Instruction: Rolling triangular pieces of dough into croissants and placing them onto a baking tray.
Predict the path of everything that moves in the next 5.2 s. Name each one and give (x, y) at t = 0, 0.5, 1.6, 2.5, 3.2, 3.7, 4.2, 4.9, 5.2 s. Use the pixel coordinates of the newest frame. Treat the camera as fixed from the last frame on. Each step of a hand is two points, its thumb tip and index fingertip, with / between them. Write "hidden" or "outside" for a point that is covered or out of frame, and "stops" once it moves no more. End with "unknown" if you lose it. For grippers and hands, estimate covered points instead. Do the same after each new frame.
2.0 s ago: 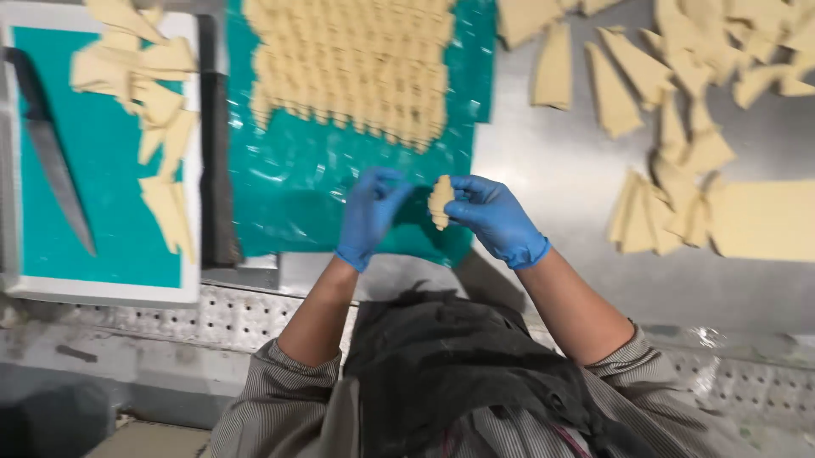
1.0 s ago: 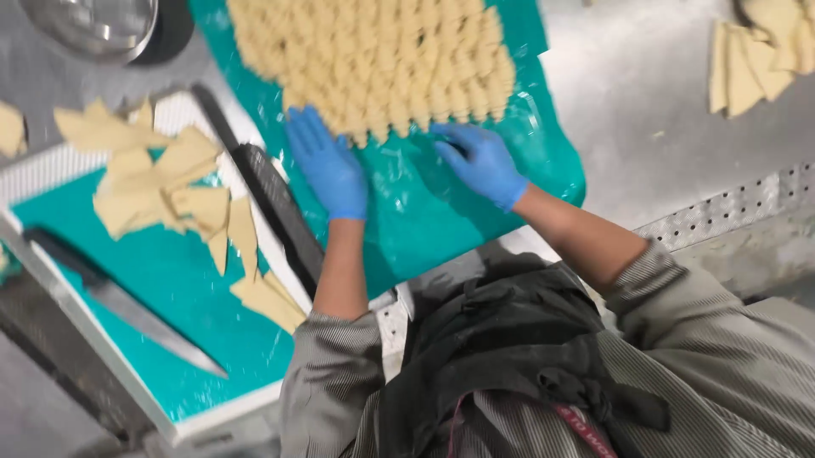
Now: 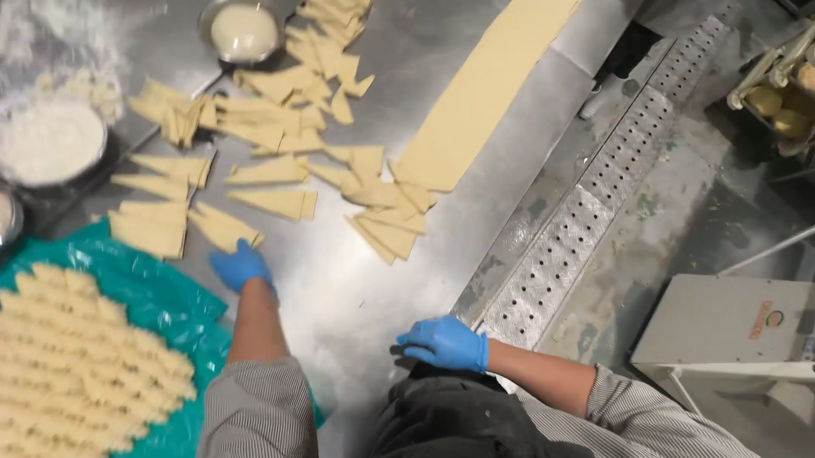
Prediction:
triangular croissant dough piece: (225, 228) (229, 245) (442, 323) (436, 357) (402, 366) (408, 374) (405, 368) (393, 373) (384, 371)
triangular croissant dough piece: hidden hidden (359, 352) (281, 357) stops
left hand: (244, 245)/(221, 252) (242, 257)/(243, 258) (324, 361)/(326, 345) (439, 371)/(436, 356) (478, 407)/(447, 369) (446, 404)/(424, 386) (451, 412)/(428, 387) (406, 401)/(375, 386) (386, 416)/(359, 407)
right hand: (409, 360)/(402, 349) (419, 335)/(412, 324) (450, 310)/(439, 302) (427, 340)/(418, 349) (370, 346)/(371, 353) (440, 394)/(426, 380) (464, 414)/(433, 390) (439, 410)/(409, 396) (402, 388)/(386, 377)

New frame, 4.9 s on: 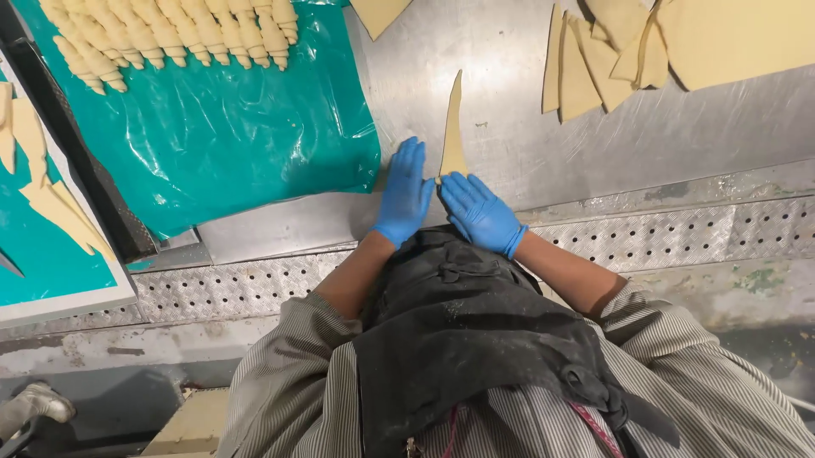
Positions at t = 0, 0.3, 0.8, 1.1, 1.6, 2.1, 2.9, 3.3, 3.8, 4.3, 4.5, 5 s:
triangular croissant dough piece: (453, 150) (451, 141) (472, 187) (495, 212) (505, 214) (503, 214) (390, 195) (219, 105) (167, 50) (181, 71) stops
triangular croissant dough piece: (378, 14) (378, 14) (378, 14) (378, 14) (378, 14) (378, 14) (378, 14) (378, 14) (378, 14) (433, 15) (459, 14) (435, 53)
left hand: (434, 183)/(425, 147) (416, 175)/(404, 146) (445, 187)/(451, 173) (448, 205)/(455, 188) (444, 210)/(449, 193) (437, 204)/(443, 187) (377, 185)/(383, 174) (262, 105)/(246, 88) (210, 83)/(164, 29) (186, 72)/(143, 38) (197, 94)/(151, 69) (377, 151)/(345, 120)
right hand: (452, 214)/(443, 181) (444, 171)/(440, 149) (484, 181)/(462, 160) (501, 207)/(479, 179) (507, 214)/(485, 182) (501, 213)/(477, 181) (423, 187)/(406, 163) (287, 121)/(281, 105) (226, 79)/(234, 64) (447, 3)/outside (483, 17)/outside (448, 55)/(448, 48)

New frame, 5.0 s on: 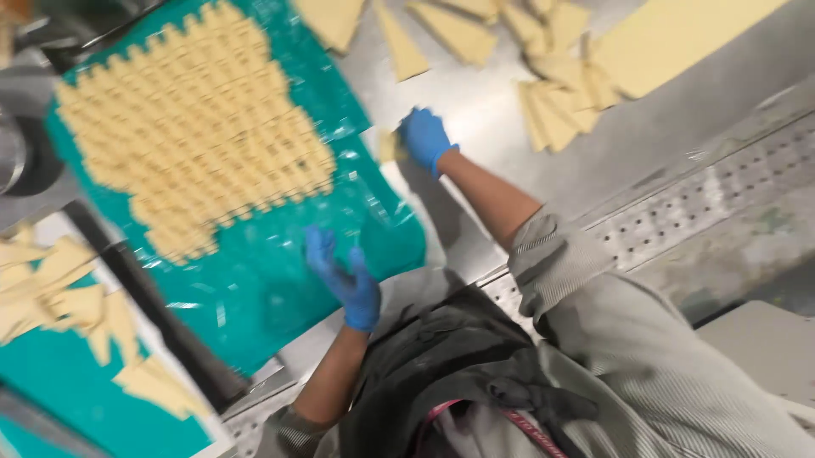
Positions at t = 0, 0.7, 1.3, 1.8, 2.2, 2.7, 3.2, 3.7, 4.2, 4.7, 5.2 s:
triangular croissant dough piece: (391, 145) (452, 232) (430, 227) (432, 223) (427, 218) (425, 214) (425, 210) (437, 221) (436, 217) (429, 200) (434, 211)
left hand: (357, 249)/(322, 233) (439, 228)/(460, 223) (456, 270)/(450, 247) (470, 285)/(465, 245) (473, 289)/(467, 247) (472, 287)/(466, 246) (471, 287)/(466, 244) (446, 274)/(441, 255) (445, 282)/(444, 252) (440, 260)/(434, 229) (436, 258)/(419, 227)
right hand: (404, 139)/(404, 133) (473, 209)/(457, 232) (429, 236)/(423, 232) (428, 226)/(426, 228) (412, 192)/(410, 192) (414, 156)/(409, 158) (415, 148)/(415, 148) (457, 249)/(446, 236) (458, 284)/(448, 253) (446, 266)/(441, 229) (442, 272)/(431, 237)

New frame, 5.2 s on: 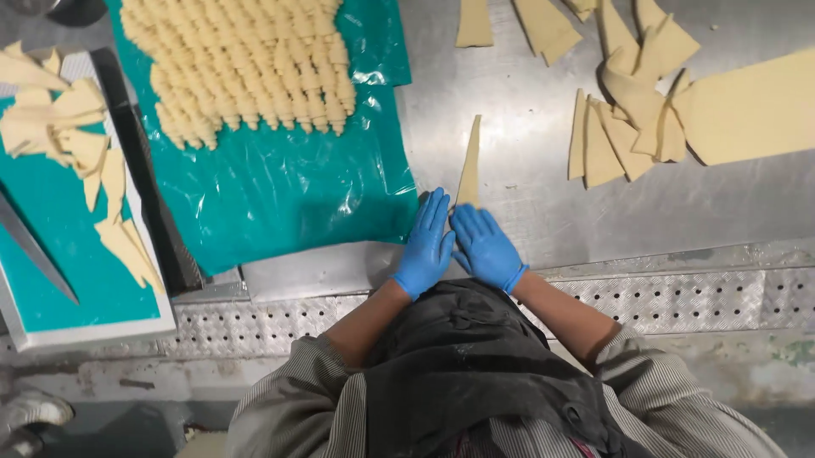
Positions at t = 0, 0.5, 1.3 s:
triangular croissant dough piece: (469, 182) (443, 206) (508, 233)
left hand: (452, 233)/(446, 197) (425, 217)/(410, 188) (459, 237)/(468, 220)
right hand: (453, 249)/(452, 212) (448, 198)/(437, 184) (525, 244)/(506, 211)

